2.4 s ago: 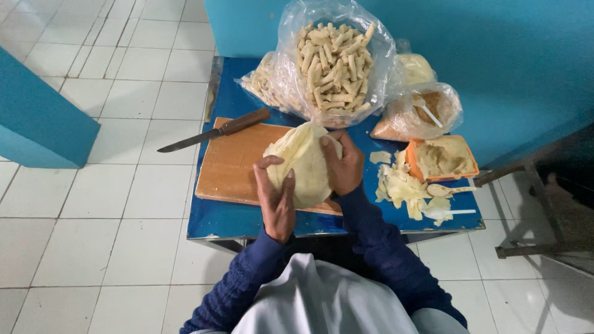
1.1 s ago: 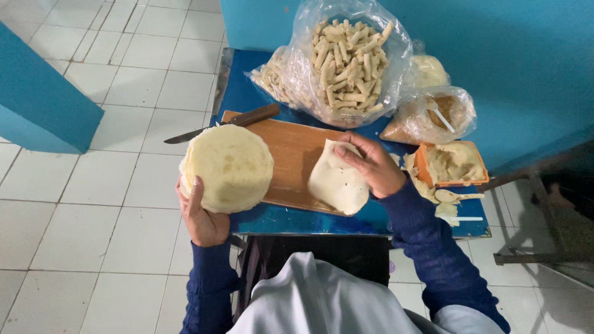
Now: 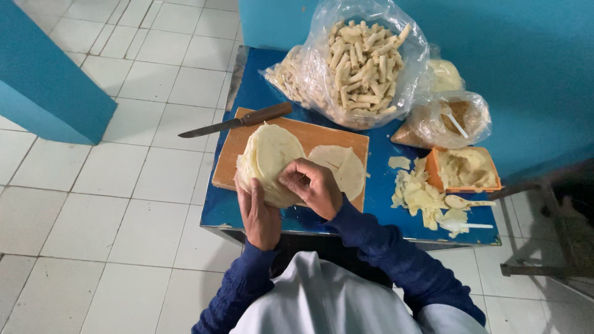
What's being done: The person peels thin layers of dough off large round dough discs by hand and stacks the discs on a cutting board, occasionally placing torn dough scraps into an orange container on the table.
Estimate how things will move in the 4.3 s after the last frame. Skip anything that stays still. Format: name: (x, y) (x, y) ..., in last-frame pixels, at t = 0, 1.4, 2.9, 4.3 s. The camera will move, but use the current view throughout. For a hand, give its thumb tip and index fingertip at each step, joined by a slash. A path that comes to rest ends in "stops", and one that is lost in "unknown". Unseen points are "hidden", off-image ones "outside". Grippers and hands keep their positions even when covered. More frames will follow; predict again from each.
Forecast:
thick stack of round dough sheets: (271, 164) (285, 169) (264, 163) (242, 168)
thin round dough sheet: hidden (324, 148) (340, 166) (334, 166)
left hand: (258, 182)/(247, 161) (277, 179)/(264, 158) (240, 184)/(230, 161) (214, 184)/(203, 166)
right hand: (279, 179)/(281, 178) (285, 170)/(299, 151) (341, 136)/(342, 137) (334, 177)/(335, 167)

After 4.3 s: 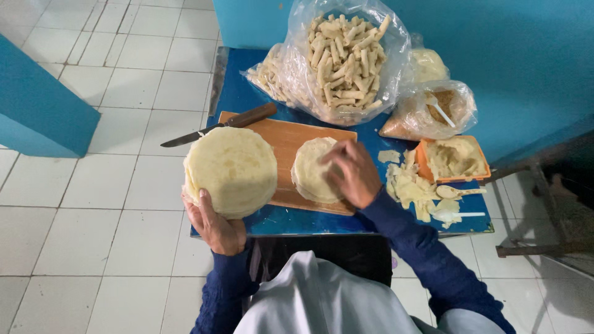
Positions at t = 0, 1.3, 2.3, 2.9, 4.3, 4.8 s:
thick stack of round dough sheets: (231, 173) (269, 162) (282, 154) (284, 157) (261, 180) (222, 179)
thin round dough sheet: (318, 170) (342, 176) stops
thin round dough sheet: hidden hidden hidden (291, 143) (340, 131) (328, 186)
left hand: (203, 192)/(191, 173) (238, 179)/(240, 156) (243, 175)/(263, 149) (276, 176)/(274, 156) (229, 195)/(233, 167) (192, 200)/(195, 173)
right hand: (325, 174)/(326, 164) (327, 195)/(329, 159) (290, 192)/(287, 178) (308, 152)/(310, 153) (356, 111)/(360, 113) (323, 158)/(326, 156)

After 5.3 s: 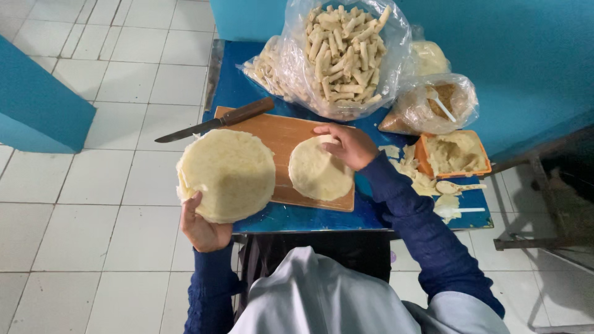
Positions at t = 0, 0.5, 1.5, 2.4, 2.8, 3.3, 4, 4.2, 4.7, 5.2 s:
thick stack of round dough sheets: (227, 175) (228, 173) (241, 164) (306, 153) (305, 161) (303, 164) (304, 171) (303, 171) (299, 172) (272, 166)
torn thin dough sheet: hidden hidden hidden hidden (315, 140) (316, 135) (320, 137) (324, 139) (326, 149) (329, 143)
left hand: (196, 195)/(200, 169) (199, 195)/(201, 169) (215, 187)/(213, 161) (281, 173)/(285, 148) (291, 182)/(280, 148) (292, 175)/(285, 145) (292, 180)/(286, 150) (291, 179)/(285, 151) (273, 181)/(273, 153) (248, 183)/(241, 154)
right hand: (322, 147)/(317, 130) (305, 189)/(307, 183) (308, 178)/(304, 169) (306, 166)/(312, 164) (325, 150)/(318, 143) (312, 141)/(326, 140) (307, 146)/(320, 137) (315, 137)/(329, 134) (335, 129)/(335, 124) (359, 122)/(358, 119)

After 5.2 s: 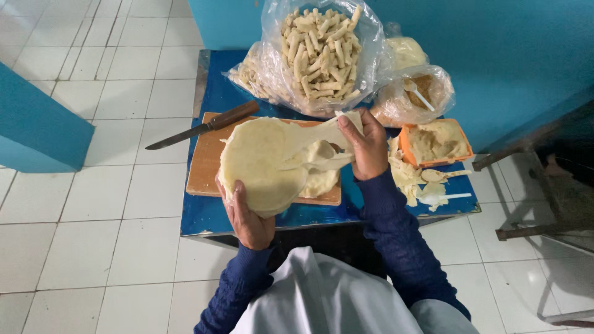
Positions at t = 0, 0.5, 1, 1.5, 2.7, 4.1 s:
thick stack of round dough sheets: (262, 167) (246, 163) (194, 171) (178, 173) (209, 172) (234, 161)
torn thin dough sheet: (317, 142) (315, 142) (337, 133) (304, 169) (309, 169) (309, 167)
left hand: (238, 184)/(231, 157) (226, 184)/(219, 160) (163, 195)/(150, 171) (149, 200)/(133, 177) (177, 192)/(172, 166) (199, 171)/(206, 146)
right hand: (344, 119)/(344, 116) (346, 119)/(344, 120) (362, 115)/(362, 118) (318, 147)/(313, 146) (326, 145)/(329, 141) (386, 154)/(377, 150)

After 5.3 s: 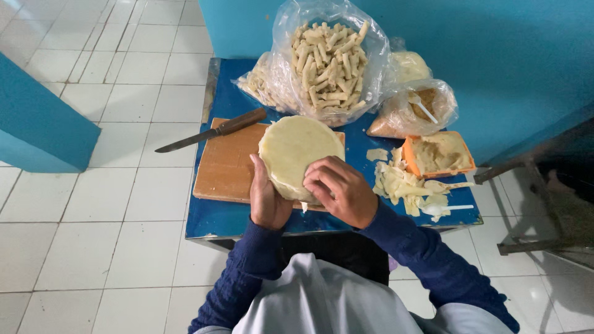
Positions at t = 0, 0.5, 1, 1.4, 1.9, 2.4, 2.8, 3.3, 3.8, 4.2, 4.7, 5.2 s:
thick stack of round dough sheets: (300, 157) (301, 155) (302, 157) (308, 158) (309, 153) (309, 148) (310, 153) (320, 160) (328, 165) (325, 169) (321, 173) (301, 171)
thin round dough sheet: hidden hidden hidden hidden hidden hidden hidden (303, 146) (315, 151) (321, 159) (326, 148) (331, 161)
left hand: (252, 156)/(283, 138) (296, 175)/(274, 130) (291, 166)/(277, 127) (307, 181)/(273, 124) (297, 178)/(273, 125) (304, 174)/(270, 125) (304, 176)/(276, 131) (307, 184)/(289, 132) (316, 190)/(295, 136) (314, 193)/(298, 139) (318, 201)/(301, 146) (286, 198)/(268, 147)
right hand: (309, 186)/(308, 182) (313, 172)/(313, 174) (320, 174)/(318, 166) (329, 157)/(332, 156) (322, 184)/(320, 180) (307, 182)/(309, 176) (309, 185)/(310, 175) (320, 175)/(319, 171) (331, 183)/(331, 180) (356, 164)/(352, 164) (328, 157)/(336, 151) (372, 139)/(360, 134)

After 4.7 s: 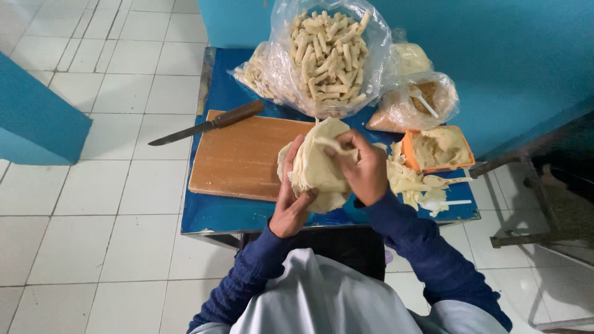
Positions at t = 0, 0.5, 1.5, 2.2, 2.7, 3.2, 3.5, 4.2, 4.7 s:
thick stack of round dough sheets: (319, 167) (299, 165) (200, 167) (216, 165) (280, 155) (287, 163) (304, 164) (372, 203) (357, 191)
thin round dough sheet: (332, 145) (333, 156) (317, 160) (326, 164) stops
left hand: (317, 196)/(299, 139) (283, 193)/(266, 140) (181, 203)/(166, 168) (198, 200)/(185, 167) (272, 183)/(242, 137) (275, 184)/(255, 137) (278, 189)/(270, 145) (337, 189)/(355, 180) (348, 206)/(354, 179)
right hand: (326, 151)/(335, 145) (371, 133)/(358, 127) (328, 144)/(317, 144) (329, 167)/(323, 138) (278, 190)/(281, 171) (303, 155)/(304, 156) (310, 189)/(308, 177) (372, 177)/(367, 155) (365, 179)/(366, 177)

